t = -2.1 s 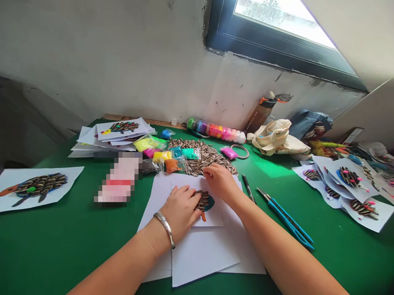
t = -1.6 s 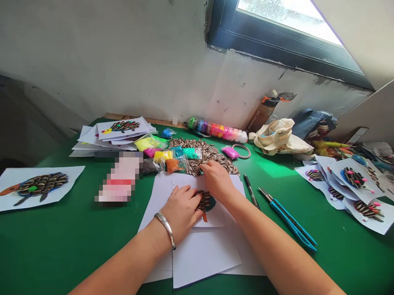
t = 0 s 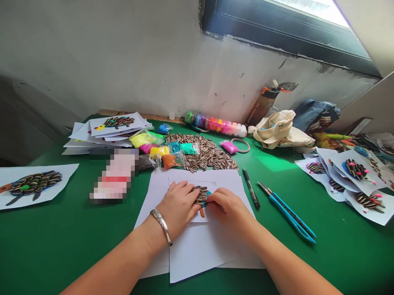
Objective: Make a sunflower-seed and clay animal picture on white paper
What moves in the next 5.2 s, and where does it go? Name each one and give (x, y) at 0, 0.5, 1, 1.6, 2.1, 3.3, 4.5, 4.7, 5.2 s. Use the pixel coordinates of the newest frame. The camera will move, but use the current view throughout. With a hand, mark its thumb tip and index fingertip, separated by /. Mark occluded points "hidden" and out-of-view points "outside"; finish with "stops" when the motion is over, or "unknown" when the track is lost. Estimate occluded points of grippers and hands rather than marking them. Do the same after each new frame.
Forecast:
striped sunflower seed: hidden hidden hidden hidden hidden hidden hidden (222, 170) (210, 188)
left hand: (197, 204)/(201, 197) (198, 204)/(202, 197) (198, 204)/(202, 197) (198, 204)/(201, 197) (193, 195)/(200, 190) (176, 192)/(191, 185) (174, 197)/(191, 190) (175, 196)/(191, 189) (177, 192)/(191, 189)
right hand: (214, 204)/(205, 206) (212, 205)/(204, 209) (215, 202)/(209, 206) (214, 202)/(208, 206) (217, 188)/(216, 190) (216, 190)/(212, 193) (242, 161)/(237, 163) (229, 174)/(223, 171) (215, 188)/(210, 189)

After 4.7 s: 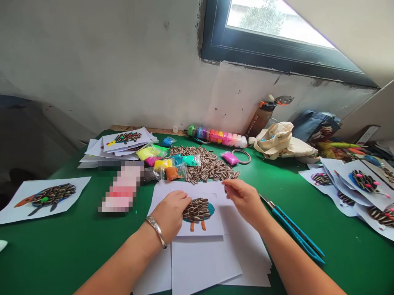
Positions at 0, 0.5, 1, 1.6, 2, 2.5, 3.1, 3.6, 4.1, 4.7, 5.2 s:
striped sunflower seed: (222, 183) (211, 201) (211, 202) (210, 203) (211, 204) (210, 204) (210, 204) (210, 204) hidden hidden hidden
striped sunflower seed: hidden hidden hidden hidden hidden hidden hidden (213, 183) (211, 205) stops
left hand: (178, 208)/(193, 201) (179, 205)/(193, 202) (179, 205)/(193, 199) (179, 205)/(193, 200) (180, 205)/(193, 199) (179, 206)/(194, 200) (180, 207)/(193, 203) (182, 206)/(194, 203) (185, 203)/(195, 203) stops
right hand: (229, 186)/(223, 183) (216, 200)/(211, 201) (216, 202)/(212, 203) (215, 202)/(211, 204) (217, 203)/(216, 209) (220, 198)/(216, 203) (210, 180)/(208, 184) (220, 189)/(213, 187) (219, 207)/(212, 209) stops

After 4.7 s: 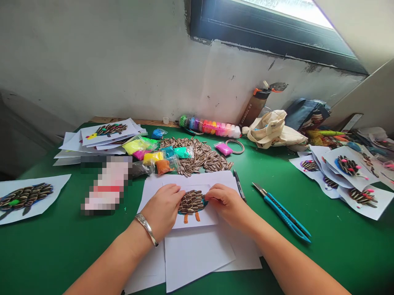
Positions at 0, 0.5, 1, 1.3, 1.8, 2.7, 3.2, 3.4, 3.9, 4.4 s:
left hand: (179, 197)/(187, 196) (179, 197)/(187, 195) (179, 197)/(186, 195) (177, 197)/(186, 195) (172, 200)/(187, 194) (173, 201)/(187, 197) (175, 198)/(188, 196) (175, 198)/(187, 195) (189, 203)/(188, 197) (190, 207)/(187, 201)
right hand: (214, 200)/(205, 202) (213, 200)/(206, 200) (211, 198)/(207, 202) (214, 195)/(209, 198) (213, 175)/(207, 180) (206, 173)/(201, 176) (215, 203)/(208, 205) (217, 202)/(208, 204) (216, 202)/(208, 204) (212, 205)/(205, 206)

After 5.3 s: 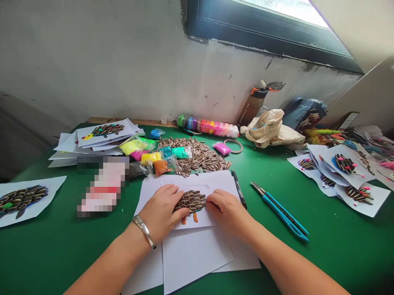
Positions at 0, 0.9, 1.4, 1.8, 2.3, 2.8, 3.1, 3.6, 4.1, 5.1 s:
white paper with seed and clay animal: (188, 205) (188, 205) (188, 205) (183, 207) (176, 206) (177, 205) (178, 204) (179, 207) (163, 223) (163, 223)
left hand: (187, 207)/(186, 200) (186, 207)/(186, 200) (185, 201)/(186, 196) (170, 190)/(179, 185) (165, 184)/(172, 179) (157, 182)/(160, 178) (157, 190)/(159, 188) (159, 189)/(163, 188) (160, 187)/(166, 188) (162, 183)/(169, 182)
right hand: (211, 202)/(208, 208) (211, 200)/(203, 202) (211, 197)/(204, 194) (196, 213)/(190, 189) (184, 229)/(180, 196) (199, 202)/(195, 185) (200, 197)/(196, 184) (203, 196)/(198, 184) (211, 167)/(207, 161) (233, 143)/(230, 145)

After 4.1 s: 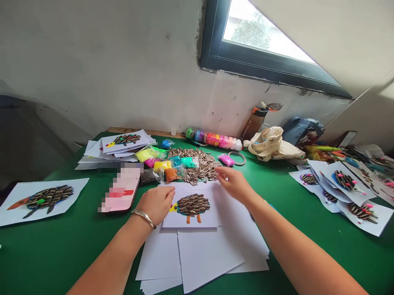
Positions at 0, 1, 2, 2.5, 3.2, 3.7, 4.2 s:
bag of magenta clay: (226, 160) (231, 160) (192, 180) (191, 195) (193, 200) stops
left hand: (172, 192)/(176, 193) (175, 188)/(180, 188) (192, 191)/(191, 183) (199, 200)/(200, 197) (197, 204)/(200, 196) (196, 204)/(200, 201) (197, 201)/(196, 209)
right hand: (218, 176)/(214, 171) (237, 155)/(235, 157) (205, 171)/(204, 187) (205, 192)/(198, 184) (206, 199)/(204, 200) (205, 200)/(201, 199) (206, 203)/(202, 205)

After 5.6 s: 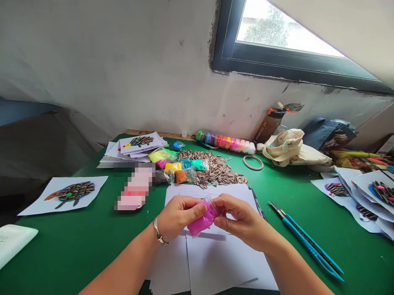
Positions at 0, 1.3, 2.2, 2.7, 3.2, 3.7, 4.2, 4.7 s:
bag of magenta clay: (202, 218) (199, 193) (200, 190) (200, 189) (200, 189) (200, 189) (198, 188) (191, 178)
left hand: (210, 207)/(212, 219) (209, 189)/(207, 192) (208, 187)/(205, 187) (206, 185)/(204, 185) (207, 185)/(204, 185) (206, 184)/(203, 183) (205, 183)/(203, 184) (195, 177)/(193, 173)
right hand: (215, 218)/(211, 216) (211, 192)/(210, 194) (210, 188)/(217, 192) (214, 187)/(212, 183) (211, 192)/(214, 193) (211, 190)/(217, 192) (215, 187)/(214, 190) (220, 181)/(220, 185)

